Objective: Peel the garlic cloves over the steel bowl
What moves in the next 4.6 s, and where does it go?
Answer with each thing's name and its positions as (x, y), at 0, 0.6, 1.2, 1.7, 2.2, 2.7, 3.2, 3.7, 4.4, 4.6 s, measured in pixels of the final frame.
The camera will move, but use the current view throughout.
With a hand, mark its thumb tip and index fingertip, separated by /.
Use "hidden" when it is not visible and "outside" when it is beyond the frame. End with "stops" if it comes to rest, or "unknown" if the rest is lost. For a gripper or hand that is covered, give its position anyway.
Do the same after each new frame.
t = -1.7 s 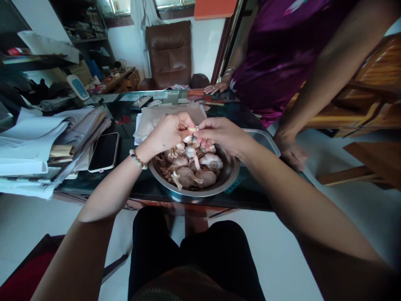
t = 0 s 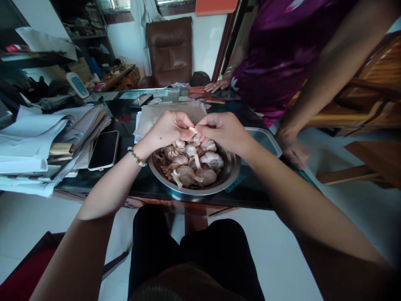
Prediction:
left hand: (194, 137)/(193, 131) (196, 137)/(193, 130) (196, 135)/(191, 127) (195, 135)/(192, 133) (194, 133)/(193, 133) (192, 135)/(194, 136) (196, 135)/(196, 136) (200, 132)/(195, 126) (197, 128)/(195, 124) (196, 131)/(195, 125)
right hand: (197, 131)/(198, 135) (199, 131)/(197, 135) (194, 130)/(196, 132) (198, 131)/(198, 132) (199, 142)/(196, 145) (196, 136)/(197, 140) (202, 135)/(199, 138) (196, 131)/(199, 135) (198, 134)/(193, 137) (199, 132)/(194, 135)

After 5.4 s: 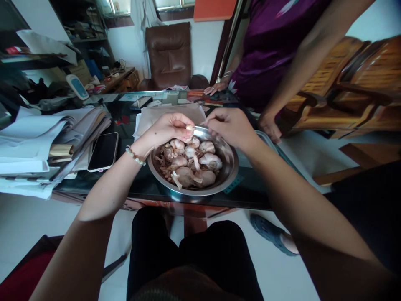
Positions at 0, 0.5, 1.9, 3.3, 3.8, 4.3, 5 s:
small garlic clove: (190, 128) (191, 132) (191, 135) stops
left hand: (196, 136)/(193, 128) (195, 139)/(191, 132) (193, 139)/(192, 143) (196, 142)/(195, 139) (196, 142)/(194, 139) stops
right hand: (209, 125)/(203, 128) (201, 138)/(193, 139) (196, 133)/(191, 138) (198, 131)/(193, 134) (197, 132)/(193, 135) (197, 131)/(190, 134) (197, 133)/(192, 138)

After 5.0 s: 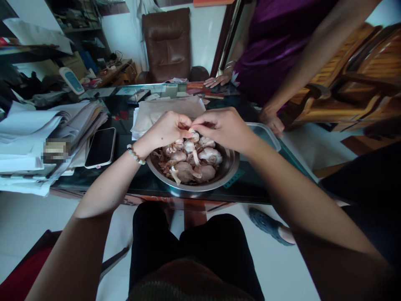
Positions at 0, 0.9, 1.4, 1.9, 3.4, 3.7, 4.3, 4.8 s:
small garlic clove: (192, 130) (192, 127) (189, 119) (191, 126) (191, 120) stops
left hand: (196, 137)/(193, 136) (198, 133)/(196, 130) (197, 128)/(195, 119) (192, 132)/(191, 125) (199, 127)/(190, 119) stops
right hand: (196, 127)/(191, 131) (199, 124)/(194, 126) (201, 133)/(193, 135) (196, 126)/(195, 129) (191, 124)/(194, 126) stops

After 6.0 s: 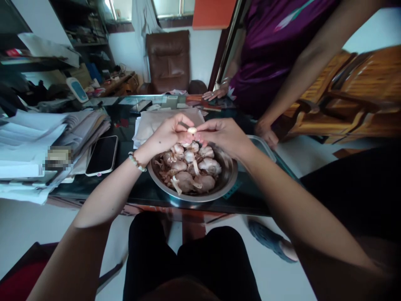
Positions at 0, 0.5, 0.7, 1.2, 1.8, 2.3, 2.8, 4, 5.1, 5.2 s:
left hand: (197, 138)/(191, 128) (192, 138)/(192, 131) (195, 138)/(192, 132) (195, 134)/(196, 134) (193, 130)/(193, 133) (193, 138)/(196, 138) (192, 129)/(190, 125) (194, 133)/(191, 131) (188, 134)/(189, 133) (188, 135)/(189, 133)
right hand: (191, 136)/(192, 133) (191, 136)/(194, 137) (192, 135)/(195, 137) (196, 137)/(197, 139) (198, 144)/(196, 146) (191, 140)/(196, 142) (198, 146)/(200, 148) (193, 138)/(189, 138) stops

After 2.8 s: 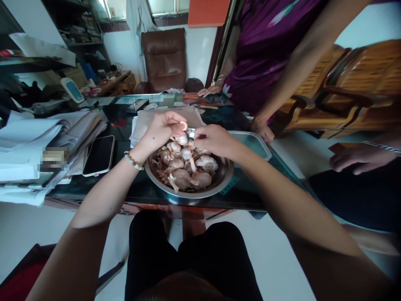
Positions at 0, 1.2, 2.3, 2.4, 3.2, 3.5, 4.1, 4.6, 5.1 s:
small garlic clove: (184, 125) (188, 132) (185, 133) (186, 133) (185, 133) (185, 133) (184, 132) (188, 134) (187, 133)
left hand: (188, 127)/(186, 124) (190, 131)/(187, 129) (184, 133)/(185, 131) (184, 133)/(185, 132) (186, 131)/(188, 130) (185, 131)/(189, 131) (186, 131)/(190, 129) (190, 136)/(192, 132) (190, 137)/(192, 132)
right hand: (195, 144)/(196, 146) (190, 136)/(185, 137) (190, 137)/(185, 138) (190, 137)/(186, 138) (194, 136)/(189, 138) (195, 136)/(191, 138) (189, 136)/(187, 139) (193, 133)/(188, 137) (192, 134)/(190, 137)

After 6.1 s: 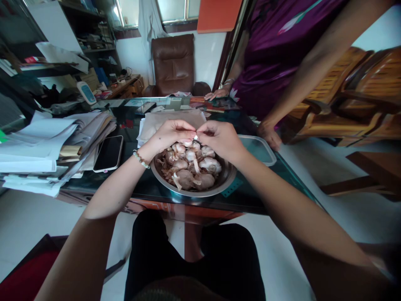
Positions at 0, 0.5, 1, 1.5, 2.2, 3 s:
right hand: (200, 135)/(196, 137) (197, 134)/(191, 134) (199, 134)/(195, 137) (195, 139)/(191, 139) (190, 139)/(191, 139) (190, 137)/(192, 140)

